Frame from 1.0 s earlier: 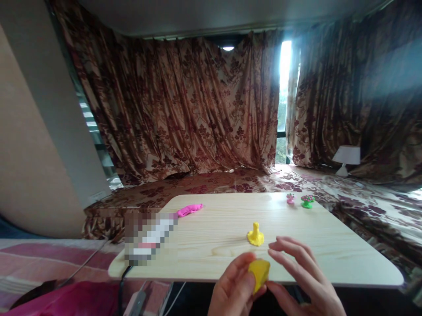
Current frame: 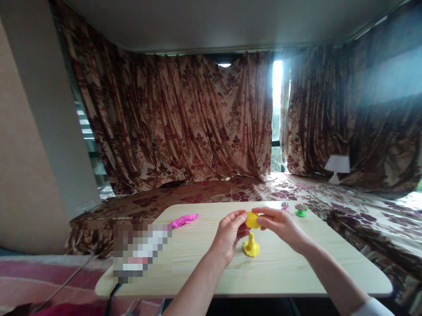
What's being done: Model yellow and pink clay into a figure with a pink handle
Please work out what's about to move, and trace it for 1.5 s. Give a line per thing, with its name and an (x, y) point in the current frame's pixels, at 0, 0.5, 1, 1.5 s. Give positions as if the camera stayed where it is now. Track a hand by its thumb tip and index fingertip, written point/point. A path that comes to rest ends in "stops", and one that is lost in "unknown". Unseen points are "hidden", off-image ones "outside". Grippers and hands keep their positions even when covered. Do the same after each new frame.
flattened yellow clay cap: (253, 220) (249, 228) (248, 233) (251, 232)
left hand: (245, 213)/(247, 212) (233, 219)/(232, 216) (234, 225)/(233, 222) (245, 221)/(244, 218)
right hand: (258, 218)/(253, 210) (252, 225)/(249, 221) (250, 232)/(248, 227) (260, 226)/(256, 222)

